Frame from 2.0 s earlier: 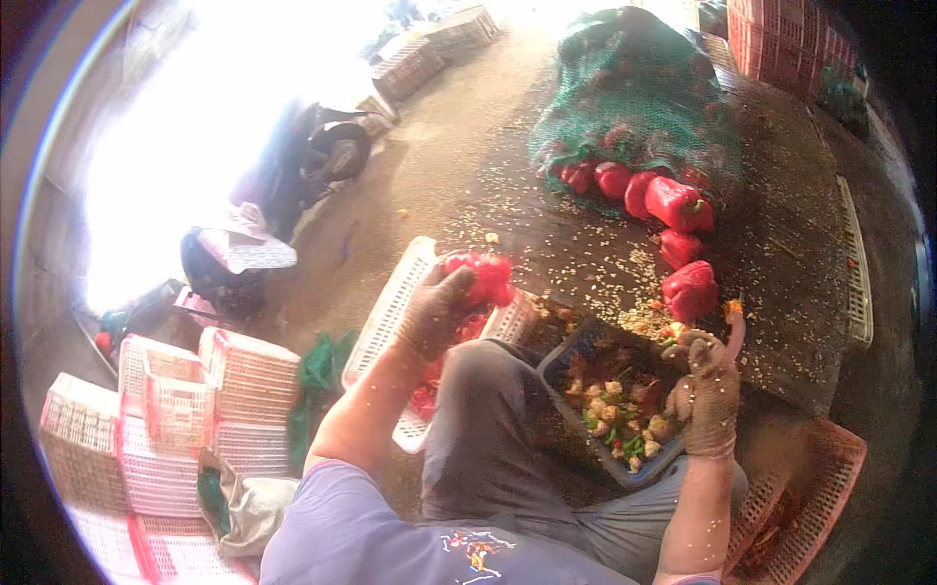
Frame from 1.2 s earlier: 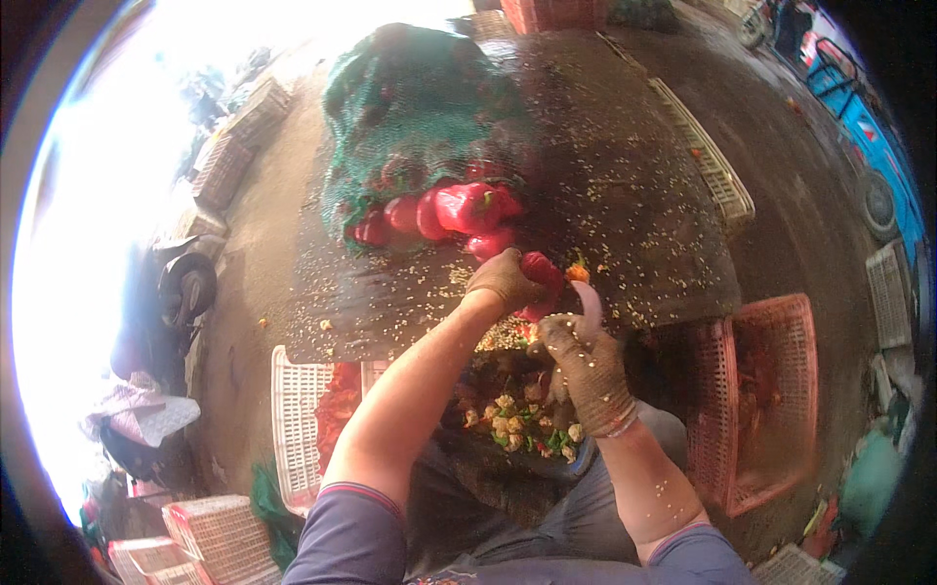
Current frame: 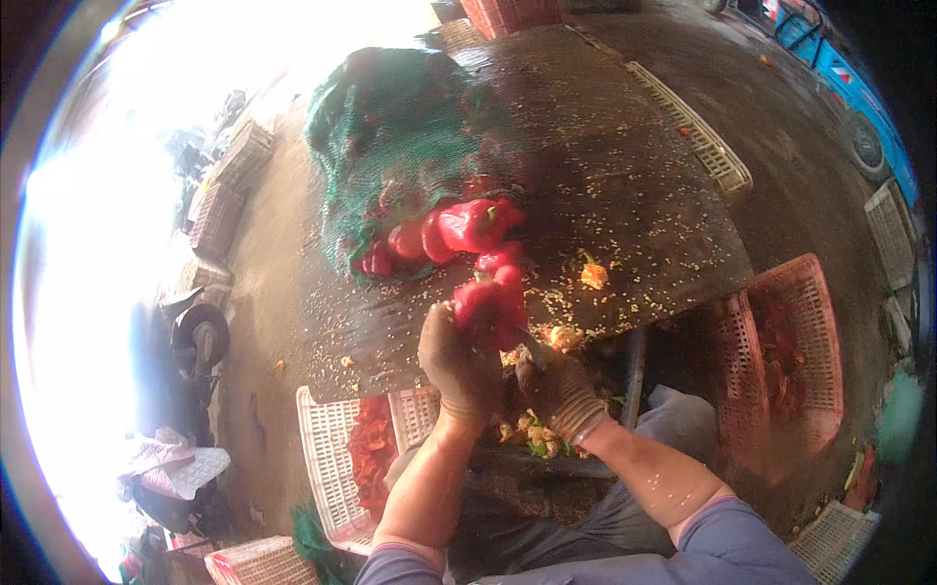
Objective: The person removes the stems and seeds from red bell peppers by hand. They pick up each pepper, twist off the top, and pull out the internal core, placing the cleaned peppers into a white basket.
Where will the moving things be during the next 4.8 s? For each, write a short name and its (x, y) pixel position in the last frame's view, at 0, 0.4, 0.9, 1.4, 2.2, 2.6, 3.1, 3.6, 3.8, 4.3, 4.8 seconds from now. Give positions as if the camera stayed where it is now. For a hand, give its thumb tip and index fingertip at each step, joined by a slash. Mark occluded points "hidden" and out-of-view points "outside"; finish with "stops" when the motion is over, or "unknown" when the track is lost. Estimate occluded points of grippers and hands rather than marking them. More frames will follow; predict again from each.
curved knife: (524, 342) (566, 327) (567, 339) (582, 327) (544, 369) (588, 317) (604, 307) (597, 310) (602, 299) (594, 315) (573, 337)
red bell pepper: (489, 312) (435, 324) (522, 364) (513, 366) (483, 354) (508, 354) (515, 357) (527, 371) (521, 367) (512, 375) (317, 432)
pepper core with green stem: hidden hidden (516, 344) (529, 348) (515, 359) (513, 417) hidden hidden hidden hidden hidden
left hand: (478, 304)/(475, 317) (429, 301)/(440, 290) (529, 388)/(510, 344) (508, 354)/(507, 353) (534, 363)/(534, 370) (518, 426)/(540, 417) (534, 356)/(546, 340) (513, 378)/(509, 360) (465, 345)/(459, 339) (533, 367)/(550, 359) (341, 424)/(332, 403)
right hand: (524, 365)/(517, 327) (535, 354)/(537, 331) (548, 378)/(540, 334) (552, 377)/(542, 325) (534, 387)/(538, 360) (554, 355)/(562, 309) (567, 356)/(567, 338) (569, 363)/(564, 348) (570, 357)/(566, 339) (562, 364)/(558, 341) (534, 381)/(539, 364)

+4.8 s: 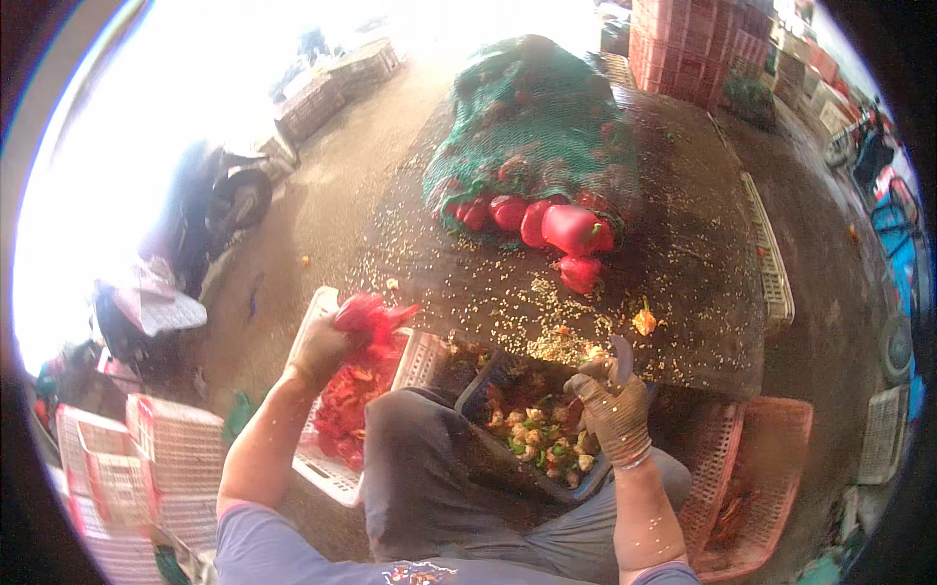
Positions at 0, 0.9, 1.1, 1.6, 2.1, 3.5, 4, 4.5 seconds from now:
curved knife: (622, 360) (600, 370) (615, 361) (598, 365) (581, 370) (617, 364) (610, 373) (623, 376)
large red bell pepper: (575, 230) (587, 269) (580, 256) (583, 363) (574, 304) (582, 343) (588, 354) (590, 363)
small red bell pepper: (580, 272) (601, 307) stops
pepper core with long green stem: hidden hidden hidden (584, 345) (555, 272) (583, 311) (587, 342) (593, 349)
left hand: (375, 336)/(372, 314) (581, 290)/(600, 253) (594, 280)/(585, 241) (581, 392)/(594, 340) (587, 315)/(564, 269) (578, 344)/(598, 343) (597, 365)/(605, 334) (578, 380)/(578, 376)
right hand: (575, 379)/(582, 369) (572, 386)/(583, 355) (591, 372)/(602, 340) (574, 381)/(593, 342) (565, 371)/(564, 365) (569, 389)/(606, 338) (564, 388)/(606, 334) (574, 393)/(597, 353)

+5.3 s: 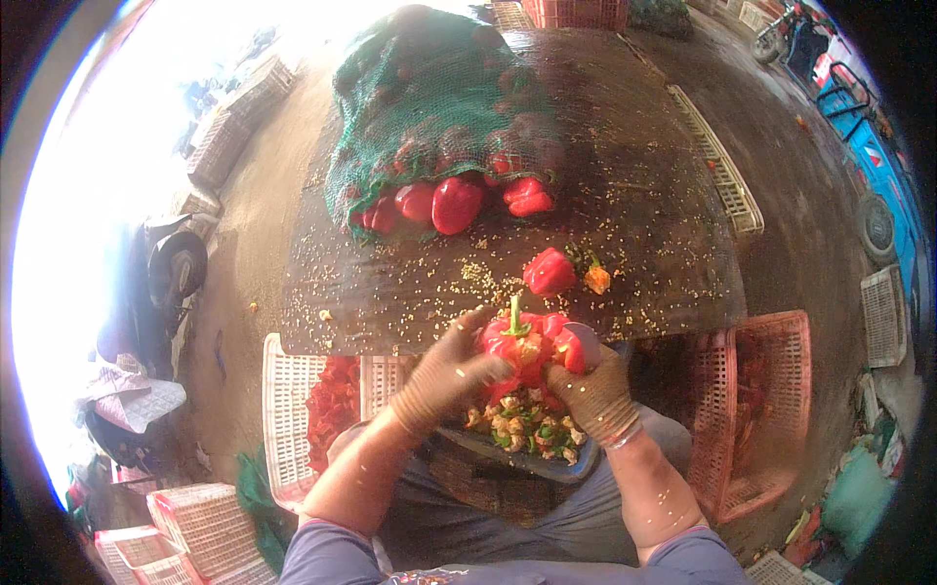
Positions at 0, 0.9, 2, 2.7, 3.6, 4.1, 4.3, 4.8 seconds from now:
curved knife: (586, 342) (592, 302) (298, 348) (585, 304) (608, 333) (613, 332) (615, 332) (621, 332)
large red bell pepper: (530, 351) (444, 293) hidden (490, 284) (560, 356) (531, 318) (502, 312) (329, 305)
torn red pepper half: hidden (542, 304) (278, 443) hidden hidden hidden hidden hidden
pepper core with long green stem: (517, 326) (421, 273) hidden (502, 273) (577, 357) (603, 347) (596, 344) (571, 361)
left hand: (513, 359)/(496, 309) (413, 267)/(432, 261) (464, 277)/(478, 262) (513, 303)/(451, 240) (569, 372)/(575, 332) (573, 338)/(572, 305) (515, 315)/(540, 296) (342, 293)/(353, 295)
right hand: (548, 366)/(553, 334) (536, 334)/(555, 303) (293, 394)/(307, 336) (521, 333)/(535, 310) (560, 373)/(559, 340) (612, 344)/(586, 338) (612, 337)/(580, 338) (576, 366)/(561, 344)

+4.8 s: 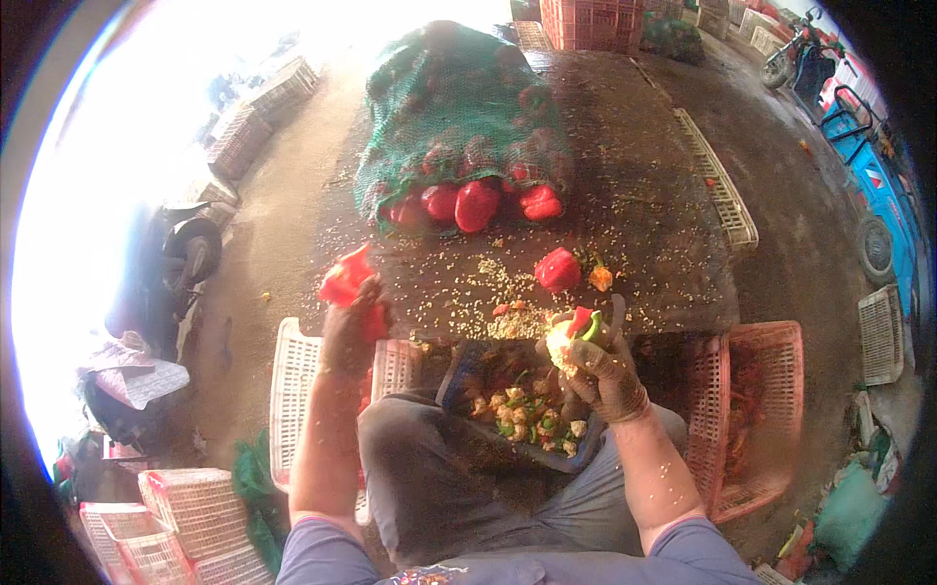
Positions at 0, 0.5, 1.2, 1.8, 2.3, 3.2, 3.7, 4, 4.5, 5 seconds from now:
curved knife: (616, 314) (516, 375) (479, 422) (482, 406) (556, 325) hidden hidden hidden hidden hidden
pepper core with long green stem: (572, 339) (506, 386) (479, 418) (487, 415) hidden hidden hidden hidden hidden hidden
left hand: (366, 276)/(375, 280) (412, 369)/(417, 365) (483, 420)/(492, 402) (267, 421)/(256, 404) (450, 438)/(449, 416) (548, 385)/(541, 362) (562, 327)/(553, 313) (554, 310)/(547, 301) stops
right hand: (578, 341)/(564, 326) (498, 410)/(497, 371) (490, 432)/(478, 382) (483, 430)/(484, 387) (538, 355)/(541, 327) (663, 305)/(649, 319) (655, 325)/(646, 325) (652, 319)/(639, 325) (642, 313)/(628, 325) (632, 320)/(622, 321)

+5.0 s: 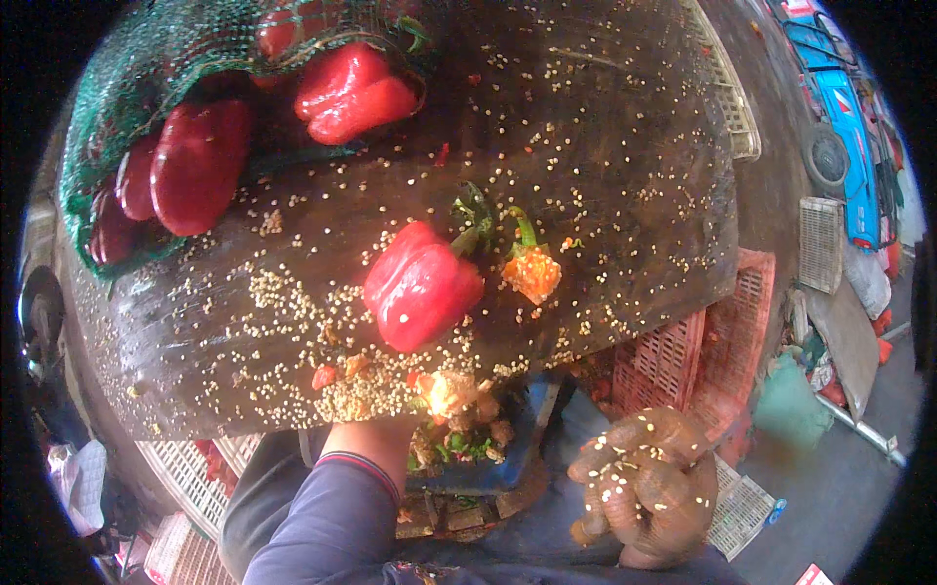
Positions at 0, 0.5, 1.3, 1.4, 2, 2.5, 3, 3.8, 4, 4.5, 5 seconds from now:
curved knife: hidden (561, 471) (423, 443) (428, 443) (466, 443) (458, 497) (477, 540) (510, 449) (483, 432) (477, 476) (514, 468)
red bell pepper: hidden (431, 436) (388, 475) (342, 518) (367, 453) (345, 467) (389, 546) (358, 458) (356, 445) (435, 504) (380, 475)
left hand: (433, 276)/(422, 258) (444, 427)/(431, 386) (439, 521)/(334, 467) (390, 541)/(261, 463) (319, 460)/(356, 383) (338, 455)/(322, 408) (370, 563)/(373, 490) (414, 517)/(424, 503) (431, 502)/(421, 473) (423, 549)/(411, 431) outside/(401, 560)
right hand: (636, 466)/(606, 430) (522, 509)/(513, 457) (413, 480)/(398, 441) (390, 471)/(379, 438) (418, 488)/(397, 427) (404, 541)/(381, 475) outside/(407, 546) (439, 512)/(416, 455) (429, 484)/(414, 437) (424, 534)/(402, 489) (437, 529)/(431, 459)

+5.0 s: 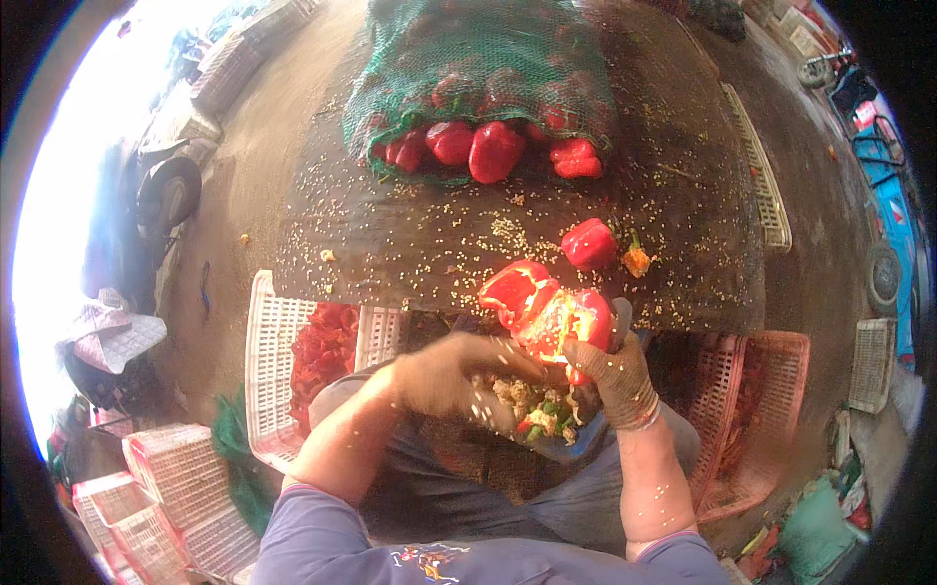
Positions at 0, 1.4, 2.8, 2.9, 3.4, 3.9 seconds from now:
curved knife: (621, 319) hidden (576, 334) (564, 334) (546, 333) (541, 325)
red bell pepper: (548, 314) (635, 309) hidden hidden hidden hidden
long red bell pepper: (495, 151) (495, 151) (495, 151) (495, 151) (495, 151) (538, 171)
round red bell pepper: (451, 142) (451, 142) (451, 142) (451, 142) (451, 142) (488, 198)
dark red bell pepper: (407, 149) (407, 149) (407, 149) (407, 149) (407, 149) (418, 184)
green mesh sack of peppers: (480, 66) (480, 66) (480, 66) (467, 35) (476, 37) (496, 33)
left hand: (515, 421)/(534, 377) (499, 264)/(563, 301) (440, 167)/(439, 168) (439, 120)/(430, 116) (419, 119)/(409, 115) (474, 114)/(468, 117)
right hand: (571, 349)/(571, 326) (670, 320)/(654, 316) (546, 353)/(551, 331) (536, 352)/(540, 335) (526, 343)/(529, 334) (524, 339)/(525, 324)

